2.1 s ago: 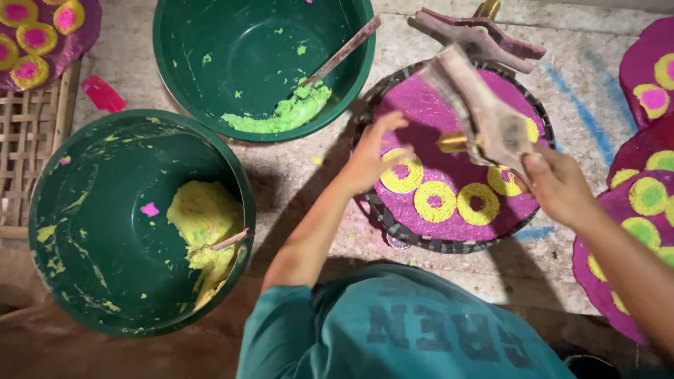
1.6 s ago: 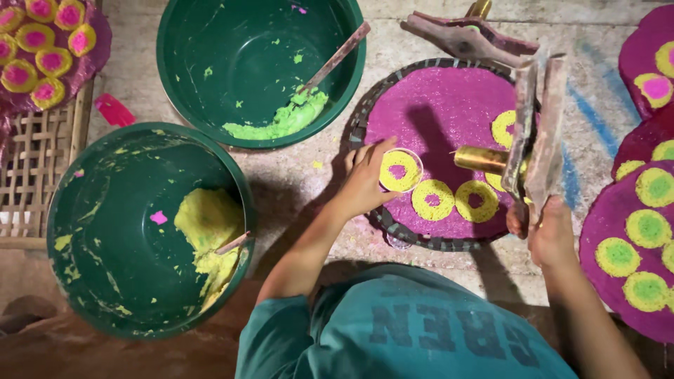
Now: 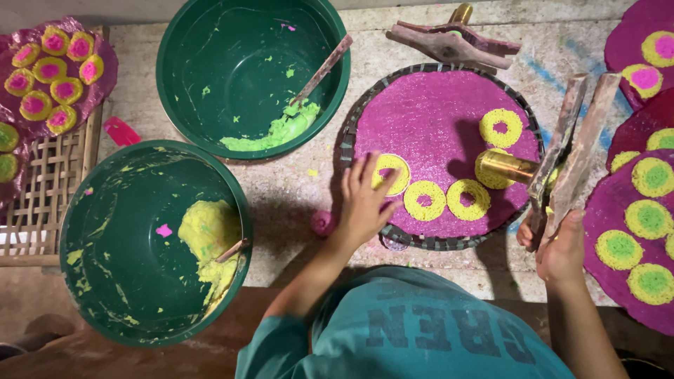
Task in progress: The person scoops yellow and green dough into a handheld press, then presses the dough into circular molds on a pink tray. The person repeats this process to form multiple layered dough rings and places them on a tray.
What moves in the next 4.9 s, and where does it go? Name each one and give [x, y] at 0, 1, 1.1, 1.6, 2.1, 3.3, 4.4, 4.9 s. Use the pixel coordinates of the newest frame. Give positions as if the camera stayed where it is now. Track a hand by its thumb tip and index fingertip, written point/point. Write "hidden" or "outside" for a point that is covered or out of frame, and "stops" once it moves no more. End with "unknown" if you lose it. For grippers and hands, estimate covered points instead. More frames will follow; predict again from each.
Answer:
wooden dough press with brass barrel: [558, 166] [576, 168] [575, 178] [288, 237] [249, 332] [305, 272] stops
round pink tray with dark woven rim: [442, 156] [442, 156] [442, 156] [442, 156] [442, 156] [439, 148] [410, 59] [422, 53]
thin white ring mold: [389, 175] [432, 147] [436, 153] [437, 149] [433, 143] [559, 178] hidden hidden
left hand: [400, 202]/[397, 169] [433, 178]/[430, 101] [447, 183]/[449, 101] [358, 234]/[360, 189] [313, 304]/[313, 286] [370, 178]/[368, 162] [323, 146]/[311, 115] [329, 144]/[317, 115]
right hand: [584, 211]/[535, 208] [598, 221]/[536, 216] [571, 223]/[533, 229] [459, 143]/[449, 132] [468, 146]/[448, 136] [566, 207]/[569, 200] [408, 154]/[397, 133] [400, 142]/[393, 119]

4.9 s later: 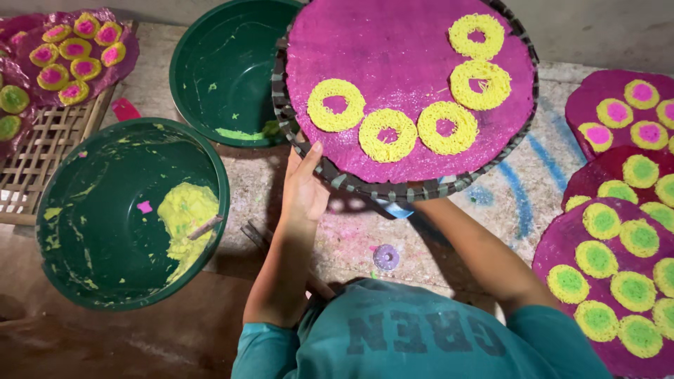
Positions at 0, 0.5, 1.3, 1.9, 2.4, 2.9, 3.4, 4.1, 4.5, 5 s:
wooden dough press with brass barrel: [261, 242] [261, 242] [261, 242] [269, 285] [208, 270] [50, 366] outside outside outside outside
round pink tray with dark woven rim: [408, 86] [412, 93] [407, 173] [400, 164] stops
thin white ring mold: hidden hidden [392, 157] [344, 174] [327, 160] stops
wooden spatula with yellow dough: [205, 227] [205, 227] [205, 227] [205, 227] [205, 227] [205, 227] [205, 227] [167, 226] [195, 225] [131, 216]
left hand: [319, 146]/[315, 122] [323, 155]/[319, 129] [368, 223]/[361, 214] [286, 292]/[274, 278] [271, 270]/[261, 242] [227, 274]/[229, 270] [22, 325]/[62, 291] [76, 265]/[47, 260] [82, 258]/[49, 254] [94, 247]/[33, 236]
right hand: [385, 173]/[382, 152] [399, 193]/[398, 171] [403, 178]/[403, 173] [368, 180]/[354, 165] [316, 264]/[300, 242] [188, 293]/[205, 270] [185, 205]/[155, 188] [196, 206]/[187, 209] [213, 219]/[210, 218] [153, 204]/[159, 202]

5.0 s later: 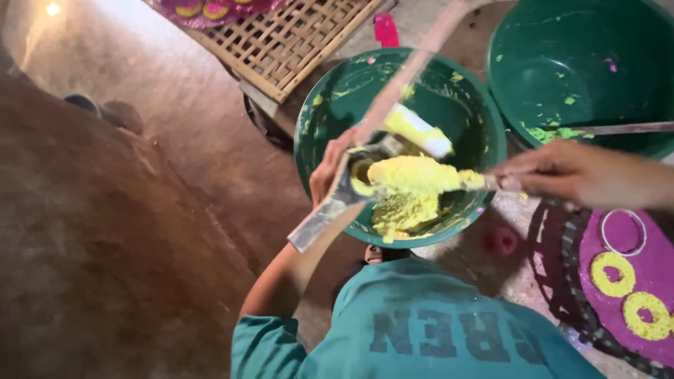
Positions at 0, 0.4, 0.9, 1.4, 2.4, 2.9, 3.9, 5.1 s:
wooden dough press with brass barrel: [363, 158] [392, 178] [383, 171] [381, 166] [342, 122] [318, 119] [549, 281] outside
round pink tray with dark woven rim: [634, 279] [634, 279] [634, 279] [634, 279] [634, 279] [634, 279] [634, 279] [602, 286]
wooden spatula with yellow dough: [453, 179] [431, 192] [419, 186] [418, 179] [397, 189] [413, 216] [412, 193] [412, 193]
left hand: [377, 175]/[358, 138] [406, 197]/[401, 156] [398, 189]/[394, 147] [391, 189]/[386, 145] [368, 144]/[352, 109] [339, 129]/[294, 96] [508, 308]/[525, 272] [511, 241]/[513, 224]
right hand: [499, 189]/[474, 180] [457, 202]/[449, 189] [459, 202]/[448, 190] [458, 201]/[447, 188] [427, 210]/[415, 185] [451, 230]/[424, 206] outside/[661, 234] outside

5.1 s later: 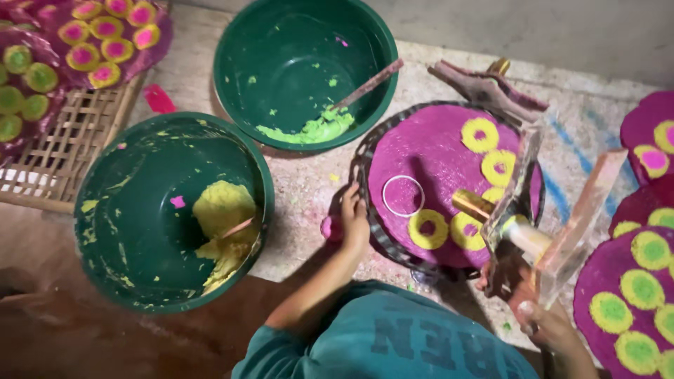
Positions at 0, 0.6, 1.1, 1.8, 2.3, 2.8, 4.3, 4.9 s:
wooden dough press with brass barrel: [523, 234] [448, 224] [431, 193] [425, 189] [452, 177] [534, 203] [482, 188] [471, 189]
thin white ring mold: [403, 196] [403, 196] [403, 196] [403, 196] [403, 196] [414, 204] [447, 198] [447, 198]
left hand: [363, 199]/[358, 183] [365, 146]/[417, 125] [359, 136]/[371, 133] [356, 125]/[370, 130] [383, 126]/[412, 123] [409, 234]/[410, 180] [420, 124]/[430, 140] [413, 126]/[421, 141]
right hand: [525, 303]/[512, 268] [503, 244]/[477, 255] [465, 210]/[461, 247] [452, 208]/[447, 231] [483, 207]/[476, 206] [561, 262]/[519, 232] [510, 202]/[515, 234] [494, 203]/[497, 230]

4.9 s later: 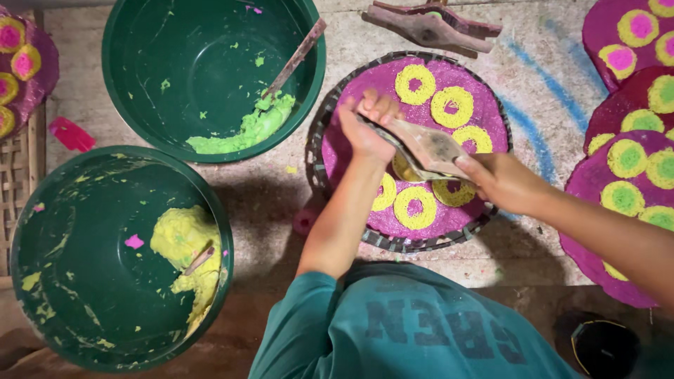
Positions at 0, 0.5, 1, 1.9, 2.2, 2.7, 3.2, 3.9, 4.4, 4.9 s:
wooden dough press with brass barrel: [432, 151] [533, 126] [566, 163] [365, 354] [199, 355] outside [84, 336] [96, 318] [2, 332] [25, 318]
thin white ring mold: [409, 166] [418, 165] [391, 119] [363, 119] stops
wooden spatula with yellow dough: [198, 261] [198, 261] [198, 261] [198, 261] [198, 261] [187, 257] [169, 268] [110, 318] [128, 301] [134, 273]
left hand: [353, 97]/[366, 112] [430, 179]/[406, 129] [409, 137]/[378, 78] [306, 319]/[319, 300] outside/[207, 331] [63, 357]/outside [112, 335]/[22, 336] [124, 313]/[70, 296] [41, 319]/outside [51, 308]/outside
right hand: [459, 159]/[468, 183] [570, 165]/[540, 177] [584, 211]/[544, 224] outside/[445, 344] [272, 252]/[251, 263] [189, 268]/[186, 258] [168, 271]/[178, 261] [137, 323]/[82, 330] [159, 311]/[110, 310] [147, 280]/[126, 274]

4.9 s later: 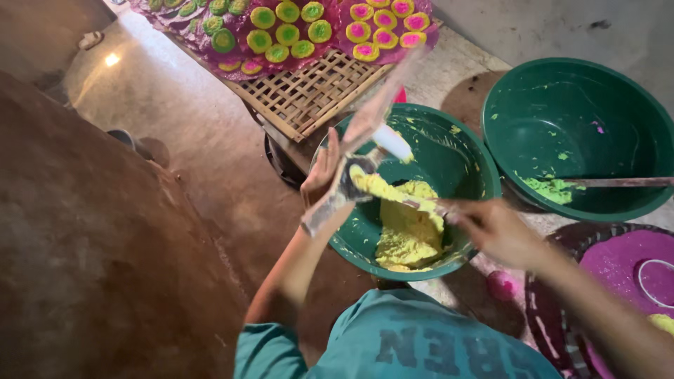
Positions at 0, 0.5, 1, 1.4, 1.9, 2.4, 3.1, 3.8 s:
wooden dough press with brass barrel: [358, 163] [371, 188] [375, 196] [296, 161] [529, 279] outside outside outside
round pink tray with dark woven rim: [632, 300] [632, 300] [632, 300] [632, 300] [632, 300] [632, 300] [632, 300] [609, 354]
wooden spatula with yellow dough: [416, 202] [397, 197] [396, 207] [418, 219] [410, 223] [402, 228] stops
left hand: [371, 172]/[337, 133] [378, 210]/[376, 179] [378, 218]/[380, 185] [313, 179]/[307, 163] [474, 307]/[494, 282] [591, 372]/[594, 346] [607, 366]/[637, 340] [513, 307]/[500, 276]
right hand: [449, 217]/[432, 200] [421, 214]/[422, 203] [432, 220]/[429, 211] [454, 240]/[440, 225] outside/[618, 206] outside outside outside

